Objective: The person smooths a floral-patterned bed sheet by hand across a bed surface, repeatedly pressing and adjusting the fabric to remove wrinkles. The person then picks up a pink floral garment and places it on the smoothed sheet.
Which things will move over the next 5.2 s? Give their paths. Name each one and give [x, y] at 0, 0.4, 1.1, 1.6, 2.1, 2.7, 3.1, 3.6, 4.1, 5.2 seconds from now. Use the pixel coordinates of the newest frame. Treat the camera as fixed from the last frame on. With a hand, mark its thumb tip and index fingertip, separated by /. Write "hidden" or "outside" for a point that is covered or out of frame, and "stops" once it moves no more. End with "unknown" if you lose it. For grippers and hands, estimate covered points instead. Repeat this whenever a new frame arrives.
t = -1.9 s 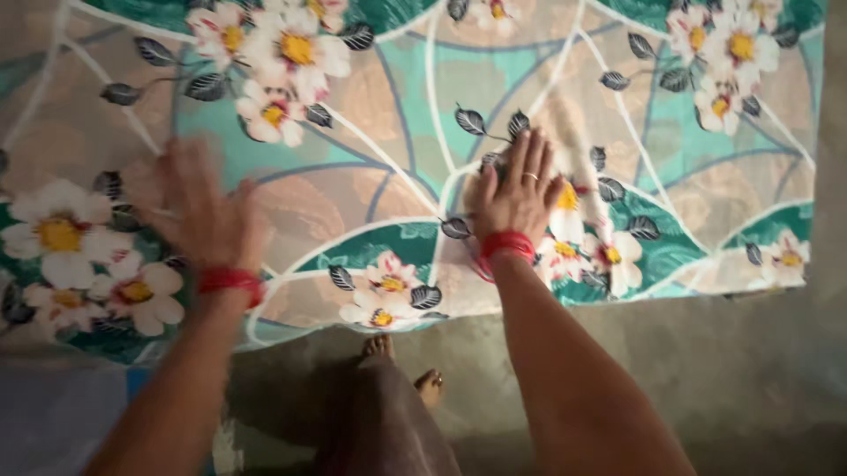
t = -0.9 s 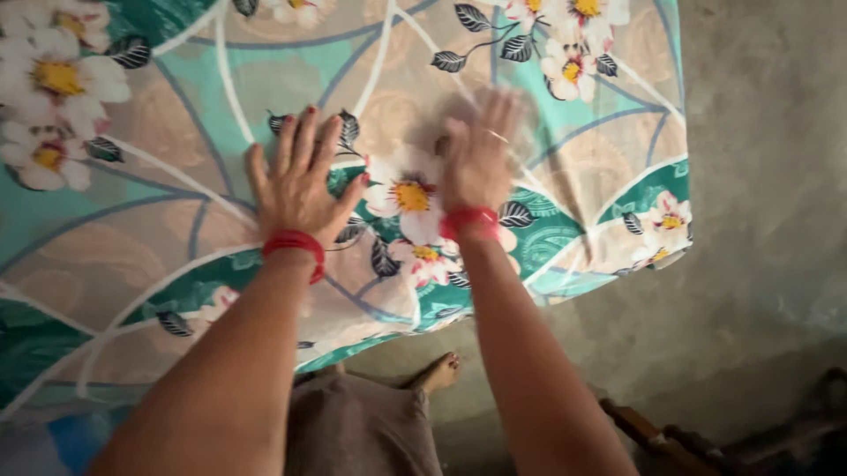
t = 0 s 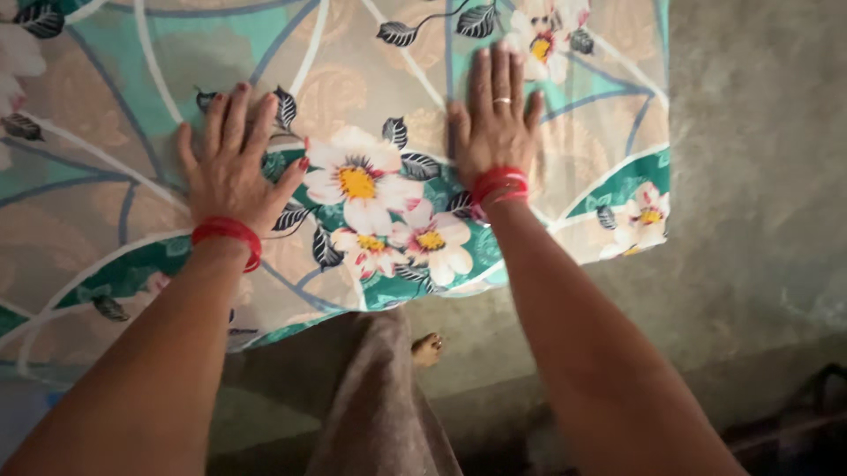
floral bed sheet: [324, 159] [341, 144] [371, 148] [388, 130] [400, 122] [402, 68] [414, 36] [469, 37] [445, 10] outside
left hand: [301, 166]/[269, 99] [461, 104]/[433, 51] [473, 89]/[448, 36] [470, 89]/[447, 32] [467, 103]/[446, 40] [486, 88]/[447, 38] outside outside outside outside
right hand: [454, 102]/[485, 50] [464, 98]/[491, 46] [665, 151]/[682, 128] [581, 42]/outside [464, 65]/[462, 5] [632, 14]/outside [632, 18]/outside outside outside outside

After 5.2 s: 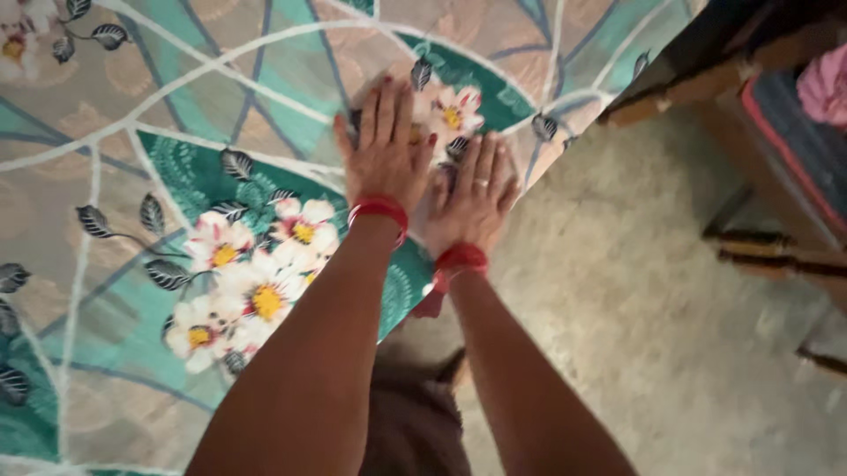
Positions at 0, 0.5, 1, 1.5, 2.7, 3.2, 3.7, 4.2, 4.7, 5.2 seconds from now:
floral bed sheet: [271, 185] [337, 129] [375, 106] [368, 120] [419, 15] outside outside outside outside outside
left hand: [429, 134]/[403, 82] [432, 142]/[403, 83] [432, 141]/[403, 79] [435, 141]/[403, 79] outside outside outside outside outside outside
right hand: [441, 177]/[479, 138] [499, 112]/[537, 66] [606, 67]/[651, 37] [516, 46]/outside outside outside outside outside outside outside

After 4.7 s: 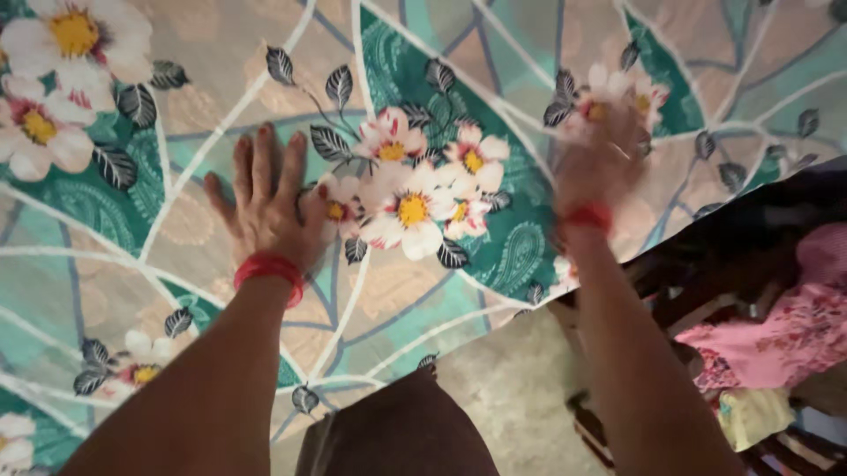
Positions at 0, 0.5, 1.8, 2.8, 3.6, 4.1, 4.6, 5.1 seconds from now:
floral bed sheet: [357, 192] [356, 146] [457, 6] [436, 5] outside outside outside outside
left hand: [323, 195]/[301, 137] [320, 193]/[296, 136] outside outside outside outside outside outside
right hand: [598, 140]/[596, 104] [379, 34]/outside [728, 99]/[774, 91] outside outside outside outside outside

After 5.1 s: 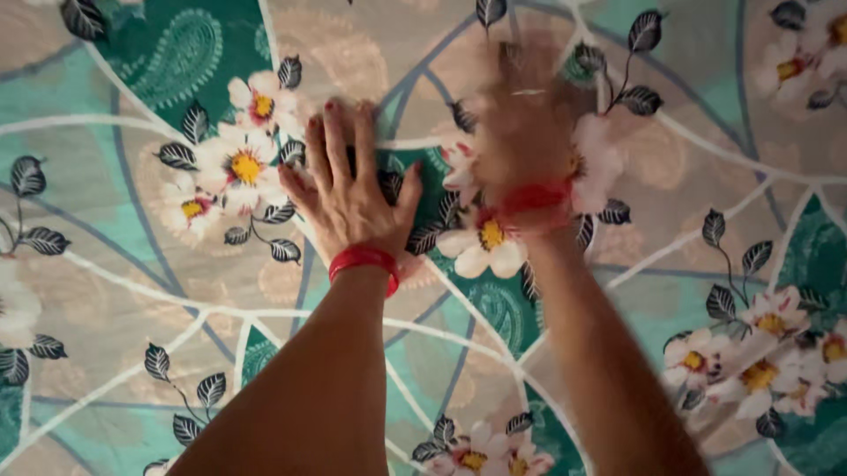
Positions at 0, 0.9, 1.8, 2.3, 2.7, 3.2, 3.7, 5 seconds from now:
floral bed sheet: [423, 238] [428, 235] [520, 212] [565, 200] [619, 181] [645, 224] [644, 291] [688, 332]
left hand: [412, 175]/[359, 104] [415, 167]/[362, 104] [432, 153]/[376, 93] [635, 92]/[626, 33] [638, 92]/[626, 30] [646, 90]/[620, 37] [744, 252]/[766, 196] [792, 318]/[825, 264]
right hand: [494, 116]/[500, 84] [576, 35]/[576, 4] [643, 69]/[671, 2] [640, 70]/[669, 5] outside [762, 219]/[803, 182] outside outside

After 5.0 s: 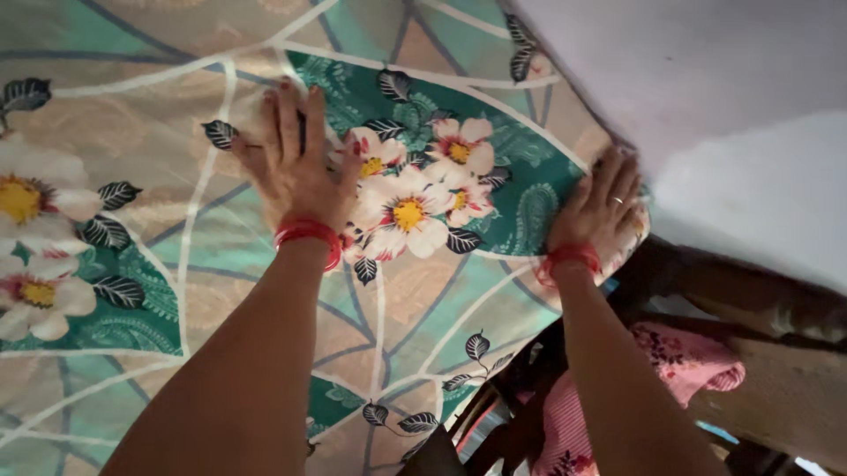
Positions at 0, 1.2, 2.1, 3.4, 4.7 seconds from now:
floral bed sheet: [285, 225] [355, 236] [361, 245] [318, 249] [320, 249]
left hand: [352, 146]/[313, 86] [523, 235]/[508, 171] [512, 226]/[508, 175] [538, 274]/[539, 254] [492, 284]/[488, 241]
right hand: [587, 177]/[617, 150] [632, 231]/[616, 237] [582, 203]/[599, 215] [568, 205]/[581, 205] [630, 218]/[660, 216]

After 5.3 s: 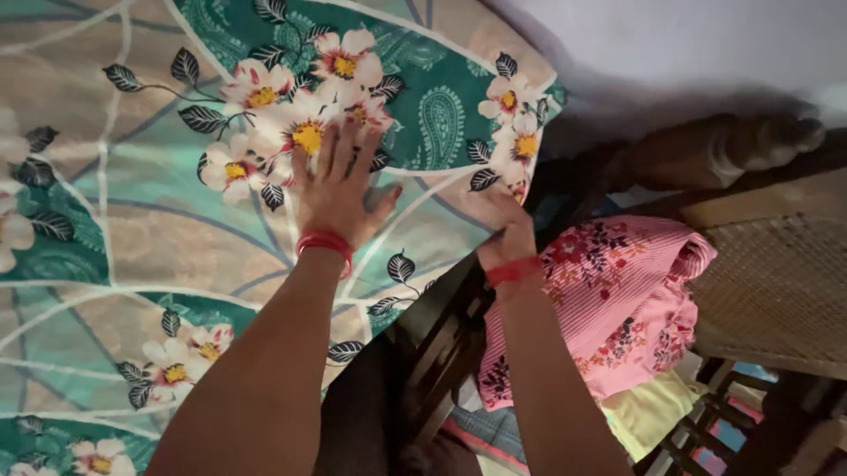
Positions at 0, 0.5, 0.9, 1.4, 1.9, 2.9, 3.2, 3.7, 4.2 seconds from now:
floral bed sheet: [232, 205] [231, 229] [206, 300] [179, 337] [154, 397] [121, 417] [122, 439] [137, 421] outside
left hand: [396, 194]/[371, 131] [397, 194]/[371, 133] [397, 196]/[366, 137] [229, 370]/[185, 342] [172, 432]/[137, 427] outside outside outside outside
right hand: [498, 191]/[485, 182] [468, 246]/[462, 233] [421, 295]/[416, 288] [415, 343]/[413, 346] [363, 387]/[354, 365] [362, 363]/[369, 360] [329, 426]/[328, 416] [362, 381]/[373, 365] outside

